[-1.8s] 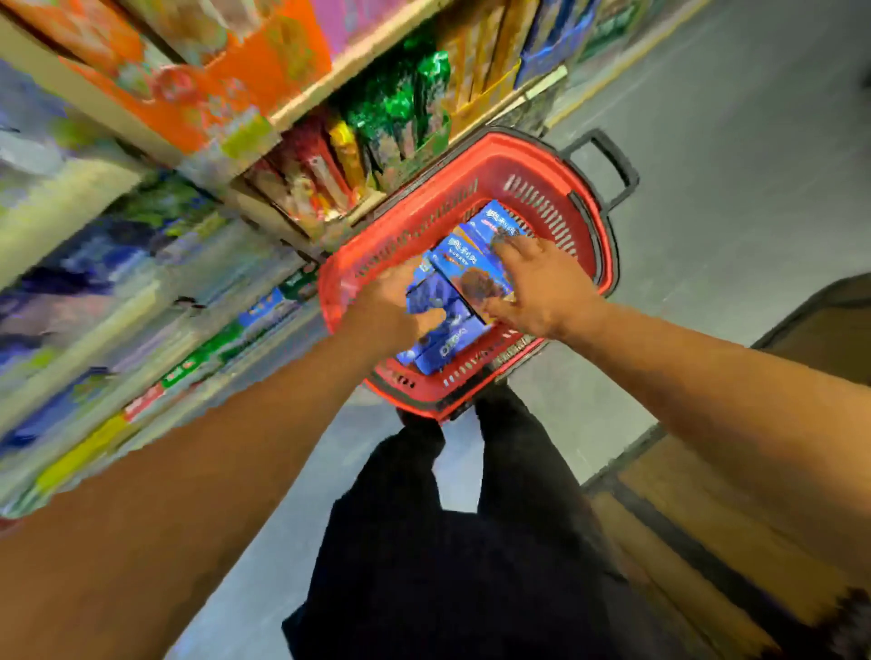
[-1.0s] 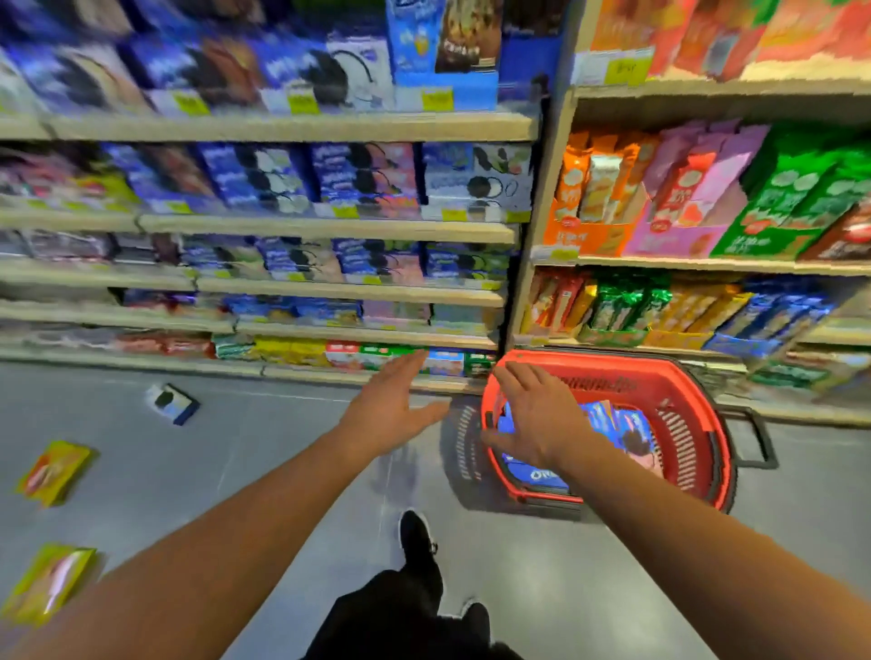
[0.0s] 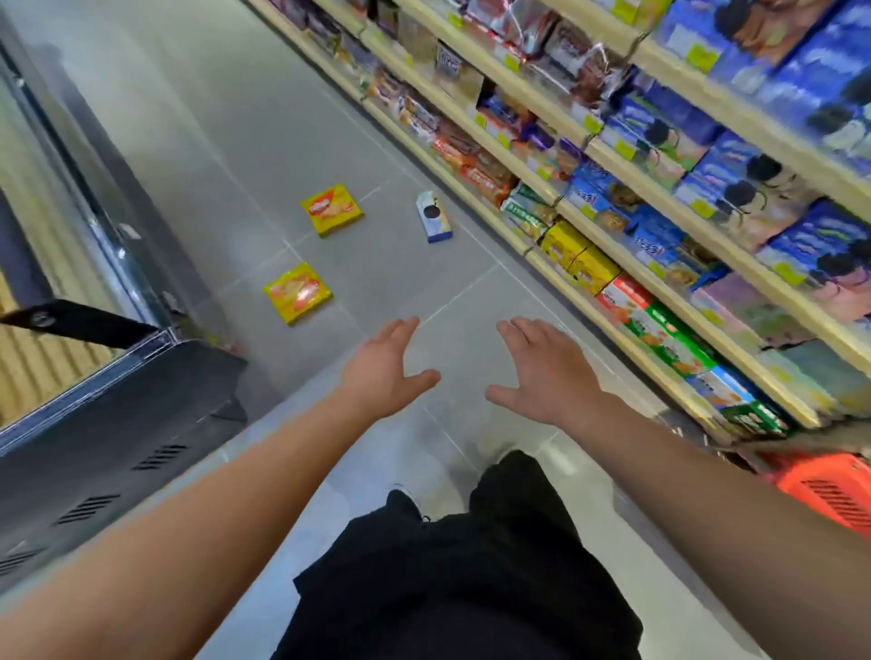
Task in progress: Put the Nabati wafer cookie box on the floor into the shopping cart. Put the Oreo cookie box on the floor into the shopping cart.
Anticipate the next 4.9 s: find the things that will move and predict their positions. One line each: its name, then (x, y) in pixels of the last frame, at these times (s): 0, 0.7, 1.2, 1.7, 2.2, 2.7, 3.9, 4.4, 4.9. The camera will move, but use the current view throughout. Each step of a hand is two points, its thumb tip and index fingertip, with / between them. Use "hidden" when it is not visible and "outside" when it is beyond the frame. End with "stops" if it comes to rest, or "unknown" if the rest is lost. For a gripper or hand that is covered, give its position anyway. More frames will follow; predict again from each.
yellow Nabati wafer box: (298, 293) (298, 293) (298, 293) (298, 293) (298, 290) (298, 234) (406, 73) (636, 250) outside
left hand: (439, 371)/(411, 315) (344, 237)/(306, 220) (282, 228)/(254, 229) (293, 293)/(273, 292) (289, 302)/(283, 303) (287, 243)/(271, 238) (376, 58)/(380, 31) (605, 230)/(651, 136) (842, 537)/outside
right hand: (483, 385)/(501, 316) (383, 221)/(371, 189) (307, 229)/(303, 208) (314, 283)/(318, 273) (305, 285)/(312, 272) (317, 234)/(331, 218) (429, 103)/(435, 111) (639, 304)/(771, 320) (843, 636)/outside

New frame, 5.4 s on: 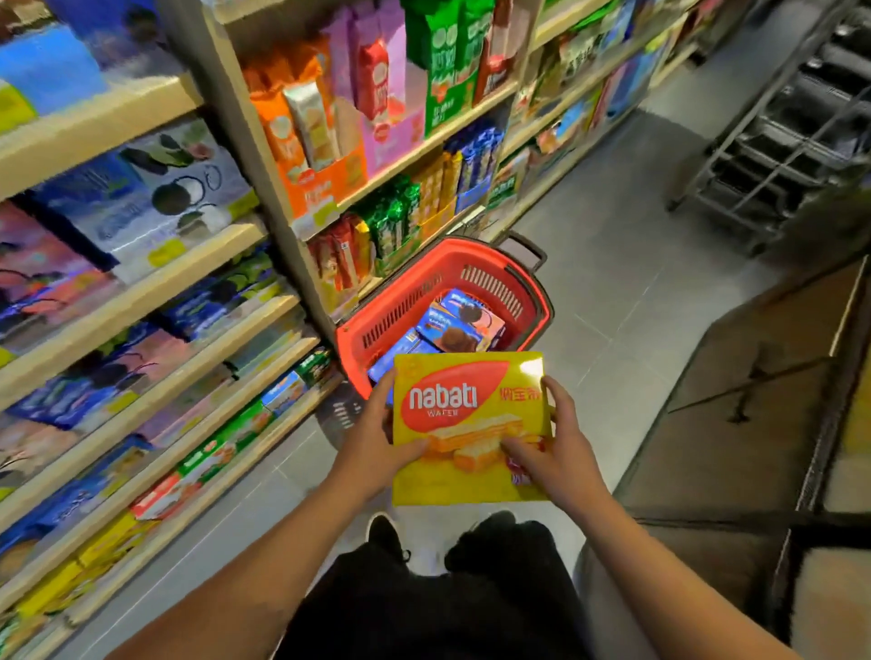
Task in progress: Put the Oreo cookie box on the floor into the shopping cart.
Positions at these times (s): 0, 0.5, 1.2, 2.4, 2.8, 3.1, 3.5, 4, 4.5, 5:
yellow Nabati wafer box: (470, 427) (472, 322) (421, 366) (414, 373) stops
left hand: (427, 442)/(397, 372) (462, 343)/(406, 313) (420, 380)/(387, 373) (483, 377)/(430, 353) (509, 478)/(430, 454) outside outside outside outside outside
right hand: (507, 437)/(539, 380) (500, 322)/(498, 280) (439, 359)/(434, 333) (514, 378)/(487, 331) (529, 462)/(478, 399) (465, 639)/(385, 576) outside outside outside outside

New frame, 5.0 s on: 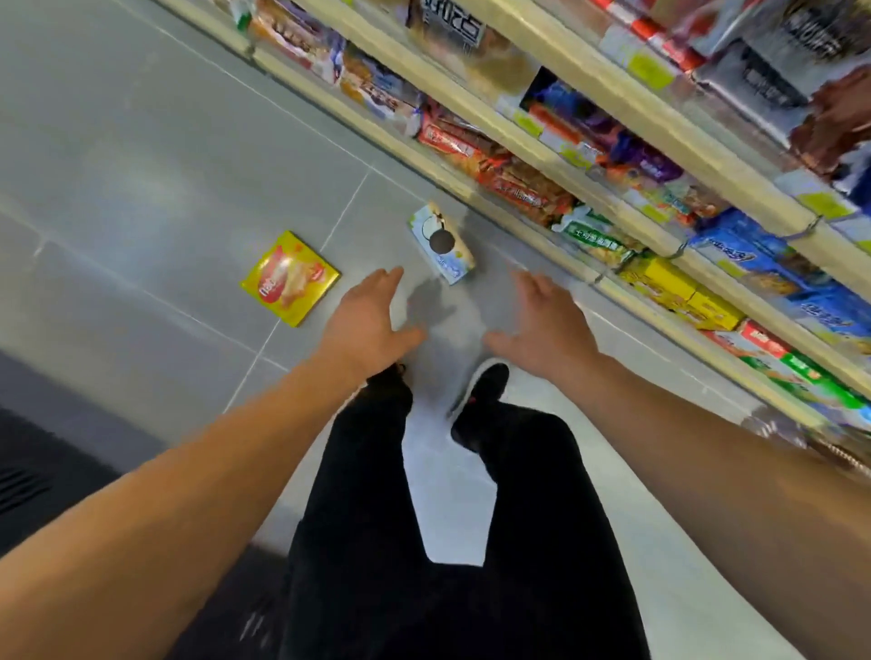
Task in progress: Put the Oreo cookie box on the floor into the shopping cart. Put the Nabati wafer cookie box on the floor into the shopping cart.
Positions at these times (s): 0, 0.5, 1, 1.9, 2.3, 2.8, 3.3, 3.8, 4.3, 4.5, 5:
light blue Oreo cookie box: (442, 244) (442, 244) (442, 248) (459, 254) (529, 286) (852, 584) outside outside outside outside outside
left hand: (423, 327)/(394, 269) (419, 290)/(423, 245) (428, 264)/(441, 221) (451, 277)/(444, 226) (494, 328)/(509, 226) (727, 574)/outside outside outside outside outside outside
right hand: (484, 336)/(516, 275) (447, 292)/(470, 257) (448, 278)/(463, 233) (472, 291)/(480, 233) (537, 357)/(573, 251) outside outside outside outside outside outside

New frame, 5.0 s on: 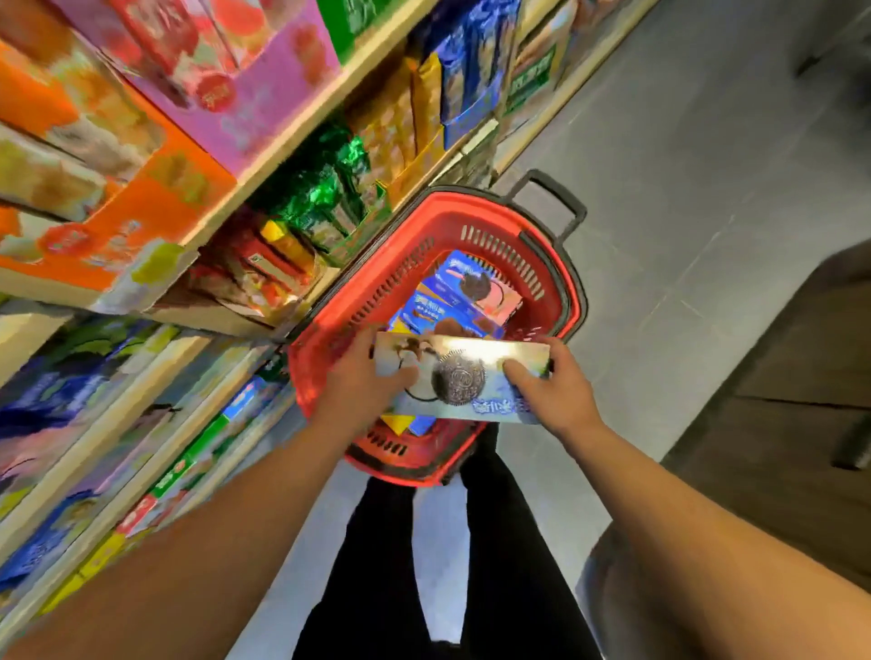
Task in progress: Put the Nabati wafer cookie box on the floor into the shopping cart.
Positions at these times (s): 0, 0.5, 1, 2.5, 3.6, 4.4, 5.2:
light blue Oreo cookie box: (460, 378) (479, 294) (482, 283) stops
left hand: (421, 370)/(394, 331) (448, 270)/(434, 238) (465, 288)/(458, 265) outside outside outside outside
right hand: (504, 364)/(523, 345) (501, 297)/(525, 292) (490, 322)/(517, 298) outside outside outside outside

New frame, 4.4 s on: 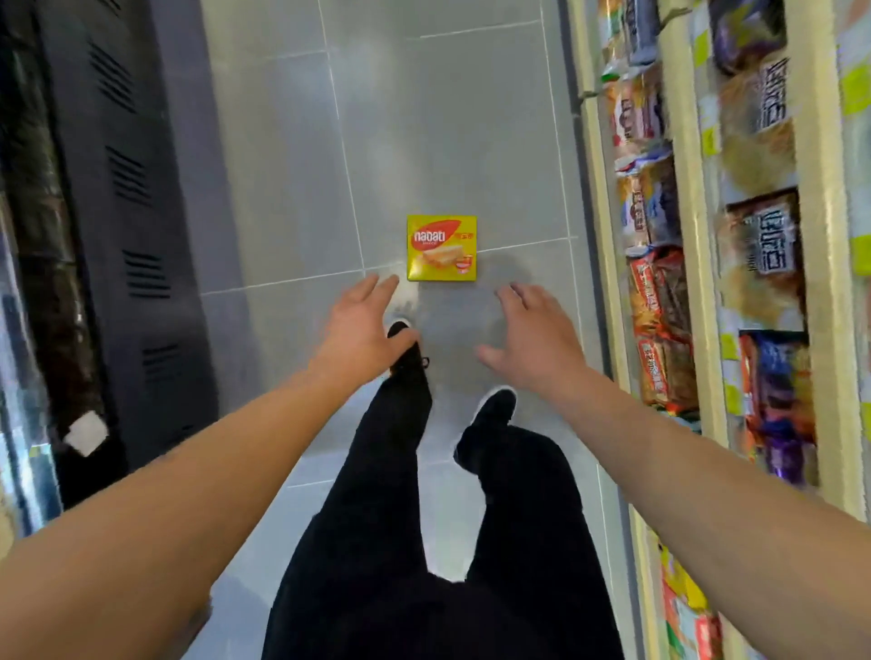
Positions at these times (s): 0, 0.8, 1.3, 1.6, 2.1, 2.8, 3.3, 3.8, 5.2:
yellow Nabati wafer box: (442, 248) (443, 247) (458, 246) (499, 235) (622, 327) outside outside outside outside
left hand: (413, 329)/(392, 273) (428, 268)/(414, 252) (432, 255)/(414, 245) (452, 247)/(441, 220) (560, 248)/(556, 246) outside outside outside outside
right hand: (476, 345)/(502, 282) (454, 259)/(467, 254) (477, 250)/(491, 248) (555, 236)/(545, 245) (747, 391)/(725, 383) outside outside outside outside

